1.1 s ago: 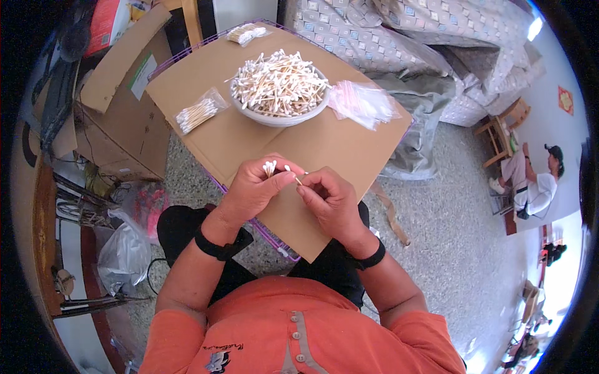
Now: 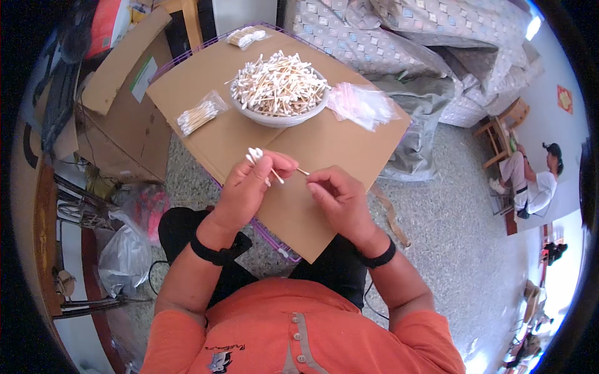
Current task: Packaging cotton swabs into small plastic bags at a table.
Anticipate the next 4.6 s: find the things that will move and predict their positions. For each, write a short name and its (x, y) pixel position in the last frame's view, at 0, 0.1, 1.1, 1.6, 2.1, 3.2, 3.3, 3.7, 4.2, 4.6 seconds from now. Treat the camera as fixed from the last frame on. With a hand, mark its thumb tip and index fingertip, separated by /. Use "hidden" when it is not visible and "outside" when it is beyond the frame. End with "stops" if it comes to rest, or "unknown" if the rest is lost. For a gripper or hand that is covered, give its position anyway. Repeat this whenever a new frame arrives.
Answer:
bunch of cotton swabs: (261, 164) (247, 160) (266, 161) (264, 165) (259, 169) (261, 179) (264, 176) (288, 182) (283, 175) (293, 178)
single cotton swab: (301, 171) (292, 166) (306, 173) (295, 179) (285, 181) (296, 190) (299, 187) (315, 183) (308, 184) (321, 194)
left hand: (266, 156)/(286, 164) (250, 151)/(273, 158) (285, 165)/(296, 160) (284, 174)/(292, 174) (279, 177)/(285, 176) (283, 185)/(285, 185) (285, 182)/(286, 182) (303, 190)/(298, 187) (298, 182)/(303, 180) (305, 185)/(310, 182)
right hand: (310, 188)/(312, 180) (322, 181)/(323, 173) (312, 186)/(317, 183) (303, 191)/(305, 186) (292, 192)/(293, 183) (302, 198)/(303, 191) (303, 194)/(304, 187) (312, 184)/(311, 183) (309, 192)/(307, 191) (312, 195)/(311, 189)

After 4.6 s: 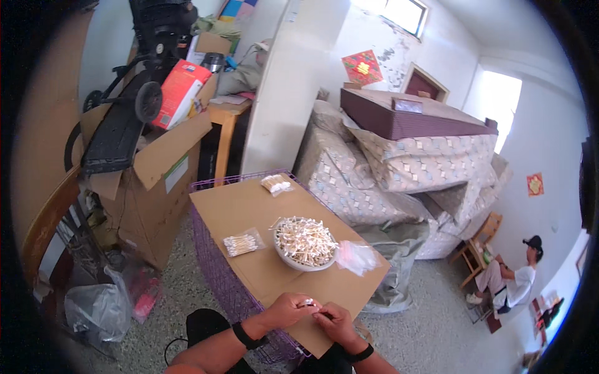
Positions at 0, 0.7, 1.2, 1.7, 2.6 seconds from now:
single cotton swab: (324, 315) hidden hidden (317, 299) hidden
left hand: (315, 308)/(318, 307) (313, 303)/(315, 304) (312, 303)/(314, 310) (305, 299)/(317, 304) (318, 310)/(319, 315)
right hand: (316, 316)/(315, 312) (317, 312)/(320, 310) (325, 304)/(325, 303) (316, 305)/(318, 289) (319, 318)/(321, 292)

